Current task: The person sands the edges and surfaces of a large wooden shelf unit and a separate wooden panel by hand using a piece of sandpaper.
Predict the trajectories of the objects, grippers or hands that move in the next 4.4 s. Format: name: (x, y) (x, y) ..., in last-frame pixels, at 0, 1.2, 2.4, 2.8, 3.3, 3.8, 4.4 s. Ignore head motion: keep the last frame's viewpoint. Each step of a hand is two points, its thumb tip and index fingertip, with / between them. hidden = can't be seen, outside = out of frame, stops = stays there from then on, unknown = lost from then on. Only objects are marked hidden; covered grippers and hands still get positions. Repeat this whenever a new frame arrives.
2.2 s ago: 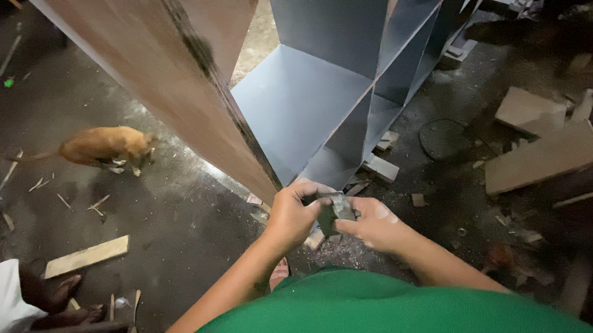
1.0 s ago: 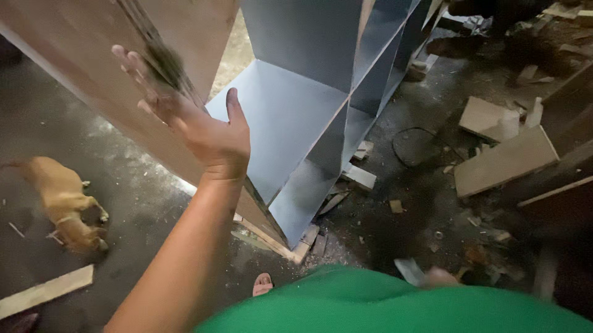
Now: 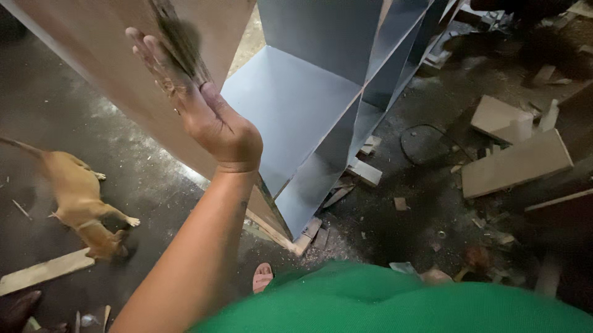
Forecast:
worn gray-green sandpaper: (404, 269) (389, 174) (329, 214) (328, 215) (325, 219) stops
right hand: (405, 283)/(411, 285) (400, 208)/(388, 192) (329, 226)/(335, 229) (327, 225)/(330, 225) (327, 231)/(332, 235) stops

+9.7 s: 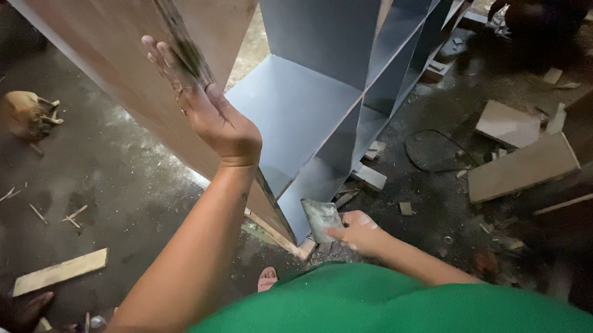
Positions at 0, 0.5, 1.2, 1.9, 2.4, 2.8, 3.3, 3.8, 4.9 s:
left hand: (205, 86)/(169, 62) (204, 86)/(168, 59) (207, 87)/(170, 61) (208, 88)/(171, 61) (209, 88)/(168, 54) stops

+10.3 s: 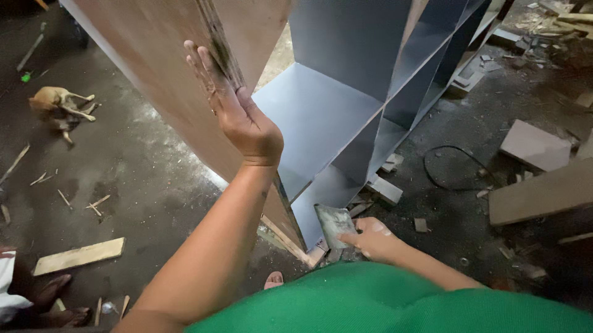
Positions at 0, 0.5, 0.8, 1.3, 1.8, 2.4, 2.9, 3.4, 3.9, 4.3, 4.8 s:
right hand: (340, 238)/(352, 243) (339, 238)/(356, 244) (340, 238)/(352, 244) (339, 237)/(354, 245) (345, 240)/(347, 242) (339, 236)/(353, 244) (344, 238)/(351, 241) (342, 237)/(349, 242) (338, 236)/(351, 244) (337, 239)/(357, 245) (341, 243)/(335, 241)

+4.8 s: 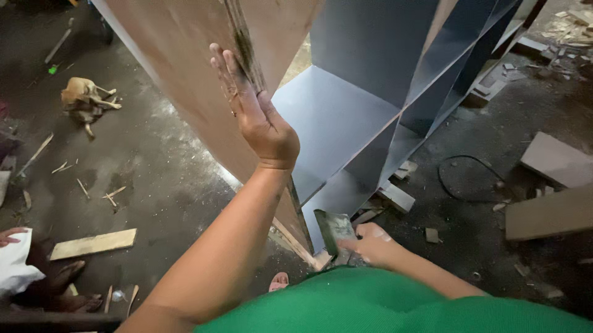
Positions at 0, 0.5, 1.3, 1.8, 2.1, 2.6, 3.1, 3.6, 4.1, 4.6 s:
worn gray-green sandpaper: (335, 232) (336, 231) (337, 228) (336, 227) (336, 226) (341, 219) (343, 215) (355, 205) (365, 211) (361, 213)
right hand: (349, 247)/(342, 246) (359, 250)/(339, 245) (361, 245)/(338, 239) (355, 244)/(337, 240) (343, 239)/(353, 243) (341, 231)/(353, 230) (341, 221)/(358, 216) (352, 210)/(357, 200) (361, 209)/(360, 193) (348, 214)/(354, 202)

